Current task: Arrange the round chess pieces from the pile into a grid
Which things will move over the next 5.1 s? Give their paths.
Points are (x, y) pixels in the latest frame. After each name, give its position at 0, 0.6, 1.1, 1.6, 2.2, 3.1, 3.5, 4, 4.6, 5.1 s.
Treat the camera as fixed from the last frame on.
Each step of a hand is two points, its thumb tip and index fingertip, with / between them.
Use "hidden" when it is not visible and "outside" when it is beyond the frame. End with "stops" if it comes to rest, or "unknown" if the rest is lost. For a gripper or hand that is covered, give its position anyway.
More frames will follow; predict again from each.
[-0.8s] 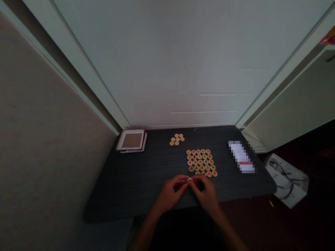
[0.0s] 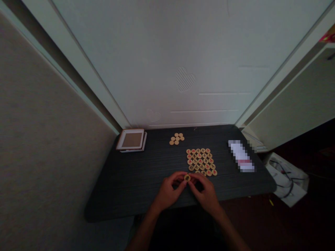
left hand: (187, 182)/(188, 175) (187, 178)/(188, 178) (188, 181)/(189, 174) (190, 183)/(191, 177) (191, 182)/(193, 175) (191, 179)/(193, 177) (192, 178)/(193, 177) (192, 178)/(193, 176) (182, 161)/(184, 158) (186, 142)/(185, 135)
right hand: (191, 183)/(188, 176) (189, 185)/(185, 179) (192, 182)/(187, 176) (217, 172)/(213, 169) (221, 167)/(218, 163) stops

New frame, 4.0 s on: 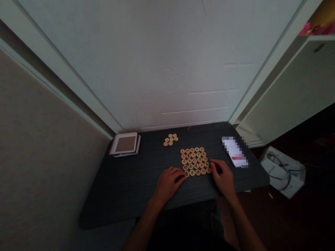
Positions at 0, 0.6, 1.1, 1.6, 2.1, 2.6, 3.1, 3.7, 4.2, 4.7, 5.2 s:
round wooden chess piece: (174, 135) (174, 135) (178, 137) (182, 138) (186, 139) (186, 175) (177, 184) (177, 184) (178, 183) (176, 183) (179, 183)
left hand: (185, 178)/(187, 176) (175, 162)/(177, 159) (179, 142)/(179, 135) (186, 138)/(186, 137) (186, 141)/(190, 139) (185, 179)/(192, 174) (178, 188)/(181, 180) (179, 186)/(180, 184) (176, 182)/(179, 180) (180, 185)/(177, 183) (177, 182)/(177, 181)
right hand: (213, 165)/(211, 161) (213, 165)/(211, 161) (213, 164)/(211, 161) (214, 164)/(211, 161) (213, 165)/(211, 161) (206, 175)/(201, 168) (181, 189)/(177, 184) (180, 189)/(177, 184) (179, 189)/(177, 181) (180, 190)/(174, 180) (180, 188)/(176, 178)

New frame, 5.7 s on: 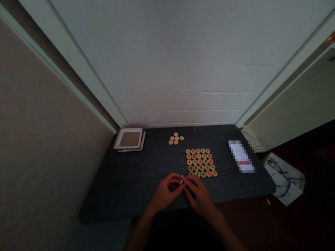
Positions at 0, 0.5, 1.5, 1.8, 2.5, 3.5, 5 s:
round wooden chess piece: (182, 182) (182, 181) (180, 171) (181, 154) stops
left hand: (184, 186)/(183, 180) (184, 185)/(184, 179) (181, 173)/(182, 169) (183, 154)/(183, 153) (182, 155)/(184, 150) (183, 154)/(185, 150) (185, 143)/(188, 141)
right hand: (187, 189)/(182, 177) (187, 189)/(182, 177) (218, 170)/(214, 163) (223, 165)/(220, 160) stops

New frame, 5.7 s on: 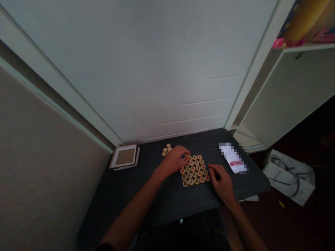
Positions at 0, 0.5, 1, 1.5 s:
round wooden chess piece: (186, 156) (176, 194) (173, 198) (170, 196)
left hand: (188, 159)/(191, 156) (177, 196)/(178, 193) (176, 200)/(171, 200) (174, 198)/(171, 196)
right hand: (211, 171)/(208, 167) (178, 198)/(173, 193) (175, 202)/(172, 199) (175, 201)/(170, 196)

